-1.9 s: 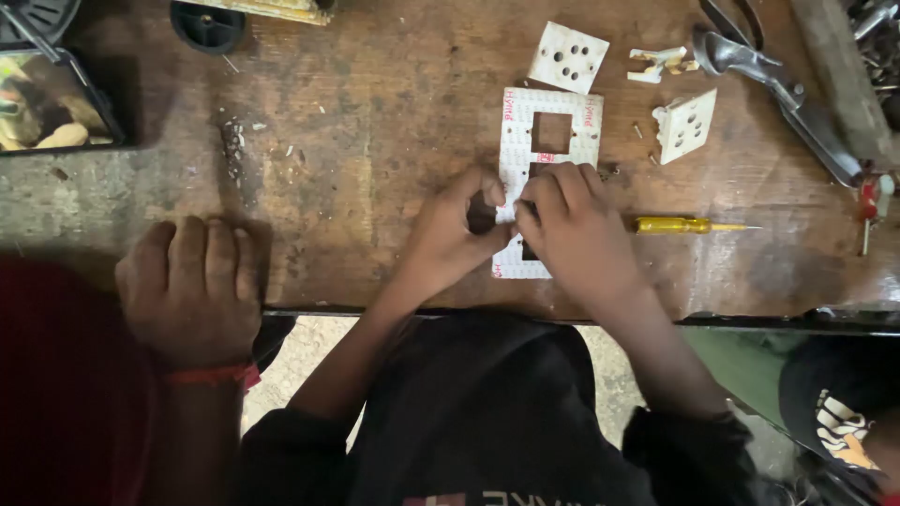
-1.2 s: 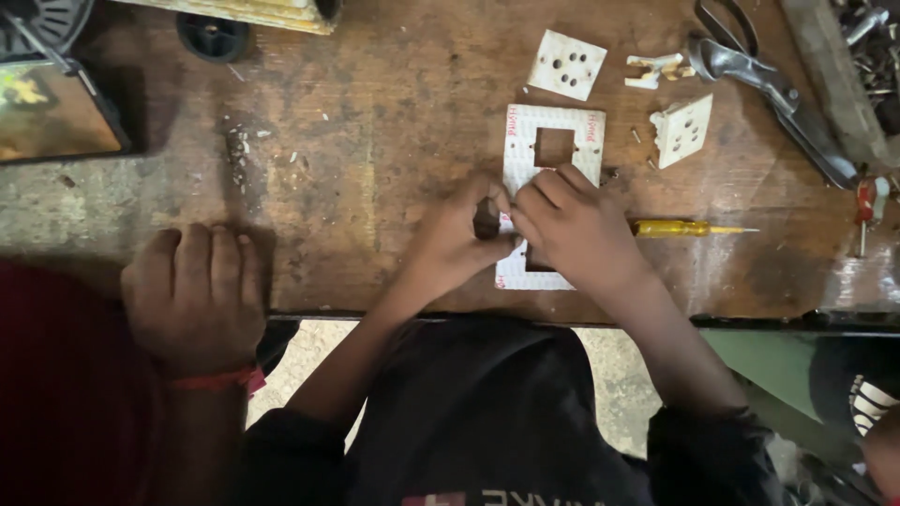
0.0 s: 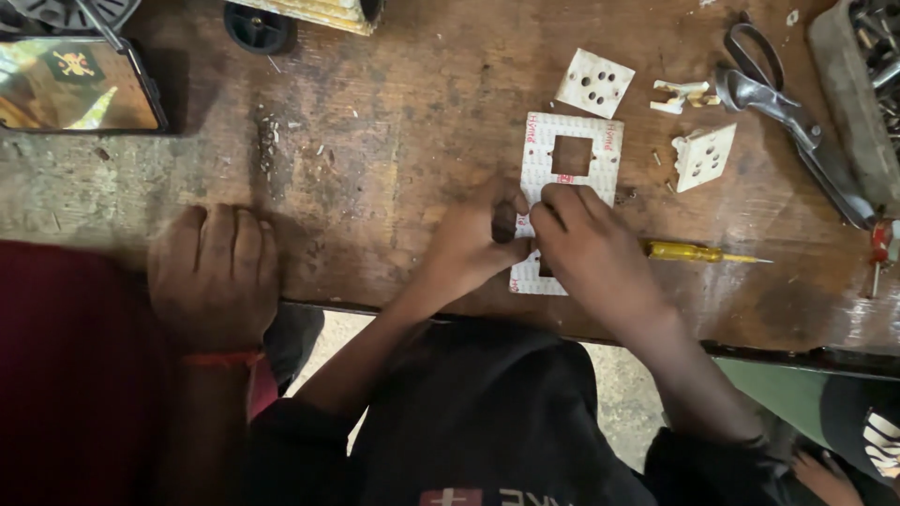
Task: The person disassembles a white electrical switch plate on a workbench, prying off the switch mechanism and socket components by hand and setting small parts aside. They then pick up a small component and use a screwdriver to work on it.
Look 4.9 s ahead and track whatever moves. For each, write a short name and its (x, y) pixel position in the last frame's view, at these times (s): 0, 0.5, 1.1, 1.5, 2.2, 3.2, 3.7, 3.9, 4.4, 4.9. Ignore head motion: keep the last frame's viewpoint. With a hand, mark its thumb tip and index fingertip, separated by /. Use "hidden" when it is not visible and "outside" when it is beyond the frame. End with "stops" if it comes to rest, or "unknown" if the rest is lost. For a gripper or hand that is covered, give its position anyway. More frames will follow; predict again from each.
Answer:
white switch plate with cutouts: (565, 204) (565, 206) (567, 207) (568, 207) (570, 205) (578, 201) (541, 202) (546, 211) (547, 231) (550, 253)
white five-pin socket: (703, 156) (703, 156) (703, 156) (703, 156) (703, 156) (703, 156) (703, 156) (703, 156) (694, 197) (583, 206)
left hand: (530, 245)/(520, 208) (530, 246)/(518, 209) (537, 247)/(518, 211) (533, 248)/(519, 208) (533, 244)/(520, 206) (546, 231)/(527, 165) (514, 179)/(527, 159) (529, 194)/(536, 163) (523, 176)/(538, 168) (575, 180)/(593, 161)
right hand: (547, 246)/(543, 223) (544, 239)/(546, 228) (550, 234)/(551, 212) (549, 230)/(547, 209) (549, 229)/(550, 211) (633, 231)/(664, 191) (695, 222)/(772, 179) (687, 193)/(766, 133) (710, 242)/(713, 173) (577, 243)/(631, 182)

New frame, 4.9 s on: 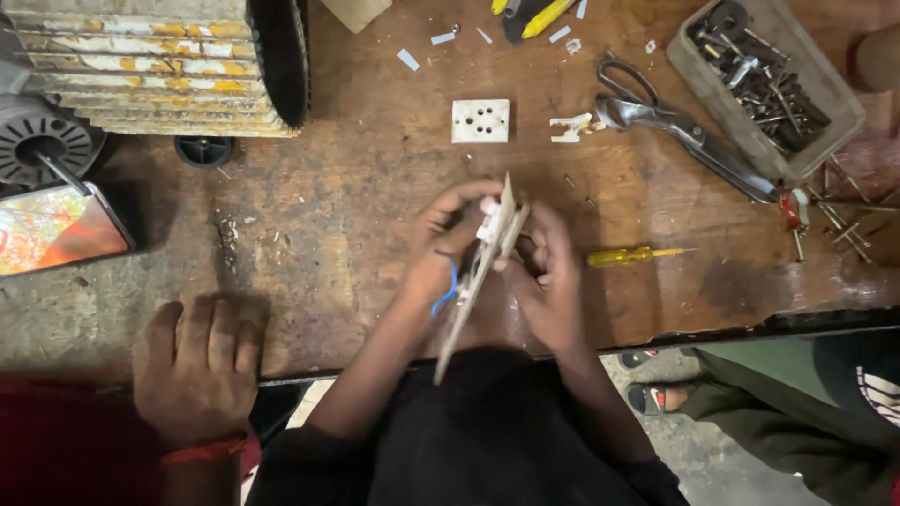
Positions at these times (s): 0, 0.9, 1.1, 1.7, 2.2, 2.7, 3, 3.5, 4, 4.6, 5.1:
white switch plate with cutouts: (478, 274) (478, 260) (482, 261) (498, 271) (500, 276) (493, 275) (465, 278) (461, 266) stops
white five-pin socket: (502, 228) (509, 219) (520, 223) (512, 235) (517, 241) (507, 244) (471, 243) (474, 226) stops
small metal screw: (584, 199) (584, 199) (584, 199) (584, 199) (584, 199) (584, 199) (584, 199) (584, 199) (572, 217) (556, 239) (484, 228)
left hand: (484, 207)/(498, 188) (444, 216)/(482, 187) (461, 234)/(487, 204) (475, 244)/(472, 207) (487, 250)/(477, 222) (479, 253)/(474, 219) (444, 255)/(432, 232) (448, 233)/(442, 200) (453, 236)/(445, 202) stops
right hand: (498, 261)/(528, 199) (502, 244)/(530, 202) (511, 245)/(542, 202) (533, 227)/(540, 214) (534, 222)/(558, 193) (524, 234)/(542, 202) (634, 212)/(660, 187) (616, 190)/(616, 169) (562, 215)/(554, 199) (576, 237)/(569, 215) (492, 225)/(493, 213)

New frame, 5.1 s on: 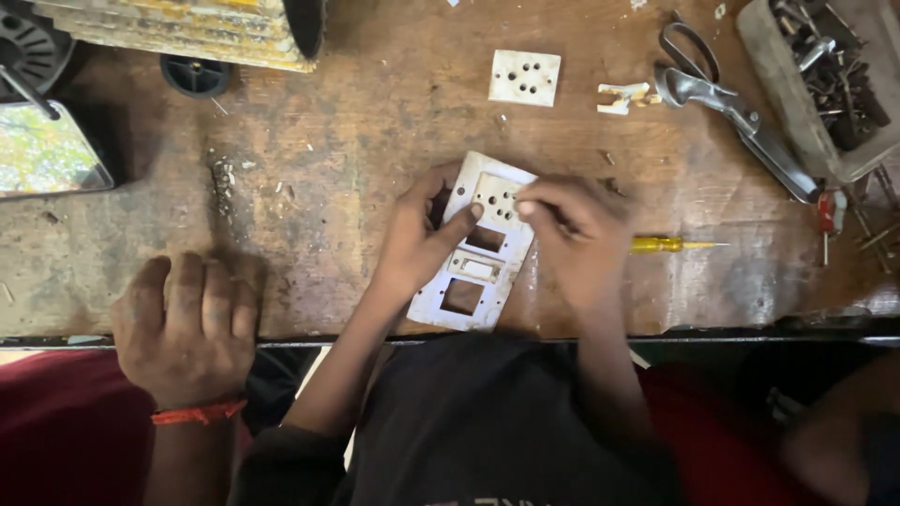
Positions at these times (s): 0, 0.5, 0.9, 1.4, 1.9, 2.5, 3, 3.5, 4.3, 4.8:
white switch plate with cutouts: (481, 247) (479, 246) (484, 246) (486, 245) (490, 243) (476, 270) (551, 280) (547, 233) stops
white five-pin socket: (501, 201) (501, 203) (502, 197) (506, 197) (513, 208) (494, 210) (537, 240) (515, 222) (501, 222) (506, 220)
left hand: (477, 210)/(470, 167) (484, 216)/(472, 167) (486, 215)/(478, 168) (485, 212)/(475, 161) (487, 200)/(485, 163) (466, 198)/(503, 176) (509, 244)/(510, 194) (503, 220)/(518, 192) (495, 192)/(509, 200) (502, 183)/(512, 200)
right hand: (528, 200)/(532, 188) (496, 198)/(495, 186) (503, 205)/(491, 186) (516, 218)/(493, 198) (634, 219)/(625, 175) (583, 223)/(583, 203) (619, 215)/(623, 204) (517, 254)/(526, 247) (600, 222)/(604, 213) (543, 201)/(544, 187)

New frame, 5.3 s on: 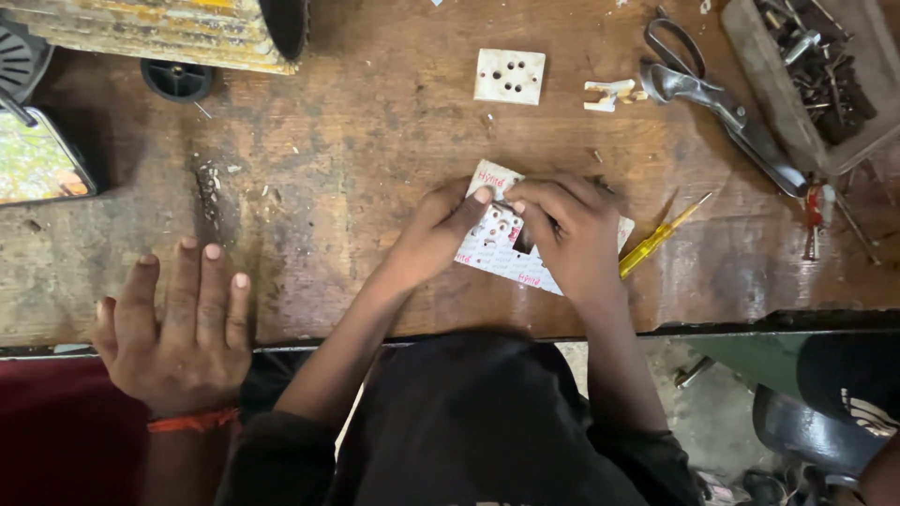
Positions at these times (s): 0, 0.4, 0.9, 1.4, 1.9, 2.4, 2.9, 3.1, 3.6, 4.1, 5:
right hand: (520, 201)/(515, 190) (525, 203)/(515, 190) (527, 209)/(525, 198) (554, 207)/(531, 179) (559, 217)/(533, 192) (552, 214)/(524, 191) (549, 217)/(520, 191) (540, 210)/(525, 189) (550, 204)/(531, 195) (564, 212)/(542, 201) (566, 217)/(542, 187)

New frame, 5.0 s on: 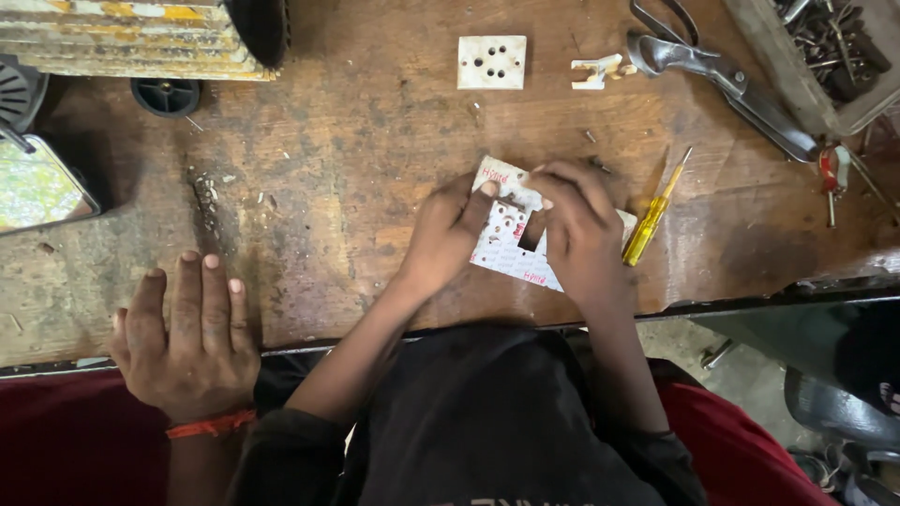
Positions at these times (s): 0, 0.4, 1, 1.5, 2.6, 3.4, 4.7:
white switch plate with cutouts: (544, 231) (544, 231) (545, 233) (544, 234) (548, 231) (534, 248) (534, 242)
white five-pin socket: (505, 222) (504, 222) (504, 224) (504, 225) (505, 222) (493, 236) (493, 229)
left hand: (489, 185)/(490, 196) (489, 186)/(488, 196) (490, 186)/(492, 193) (491, 184)/(496, 189) (487, 186)/(490, 188) (475, 203)/(486, 195) (481, 193)/(489, 199)
right hand: (560, 207)/(532, 178) (556, 202)/(531, 190) (558, 208)/(539, 198) (550, 217)/(515, 185) (587, 197)/(577, 169) (528, 201)/(502, 198) (518, 207)/(513, 189)

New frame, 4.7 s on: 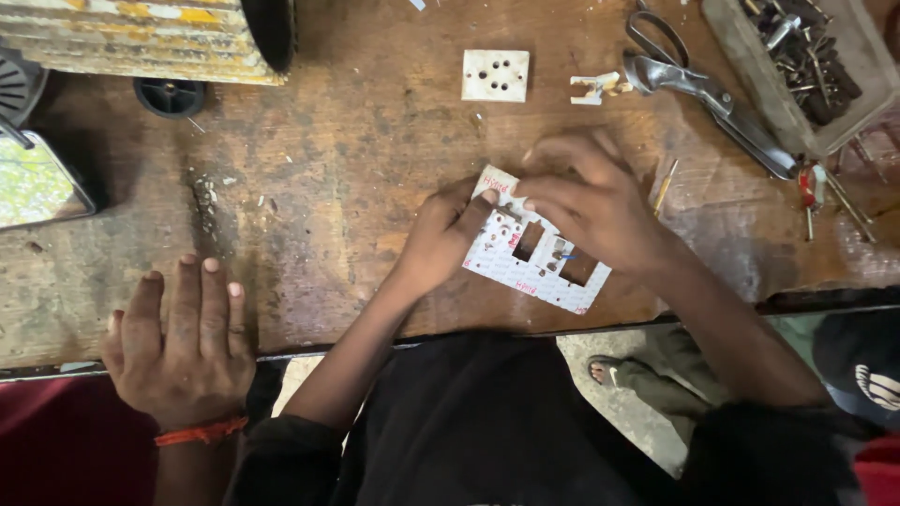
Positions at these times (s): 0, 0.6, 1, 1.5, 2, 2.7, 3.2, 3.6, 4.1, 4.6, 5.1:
white switch plate with cutouts: (539, 243) (533, 246) (530, 244) (531, 242) (546, 223) (485, 239) (484, 242) (491, 242) (493, 240) (536, 224) (542, 225)
white five-pin socket: (499, 231) (493, 233) (492, 231) (493, 228) (516, 209) (447, 199) (446, 210) (455, 215) (451, 215) (494, 206) (504, 217)
left hand: (489, 194)/(495, 201) (489, 198)/(497, 193) (484, 192)/(493, 196) (486, 191)/(497, 193) (453, 177)/(481, 179) (473, 217)/(451, 136) (462, 216)/(443, 169) (465, 222)/(457, 181) (450, 224)/(441, 187) (493, 201)/(485, 157) (507, 216)/(495, 166)
right hand: (526, 208)/(522, 190) (531, 209)/(517, 202) (516, 211)/(504, 193) (554, 207)/(551, 184) (579, 255)/(563, 231) (518, 253)/(517, 219) (553, 229)/(556, 198) (604, 187)/(605, 175) (653, 184)/(657, 166) (665, 187)/(660, 174) (528, 207)/(529, 193)

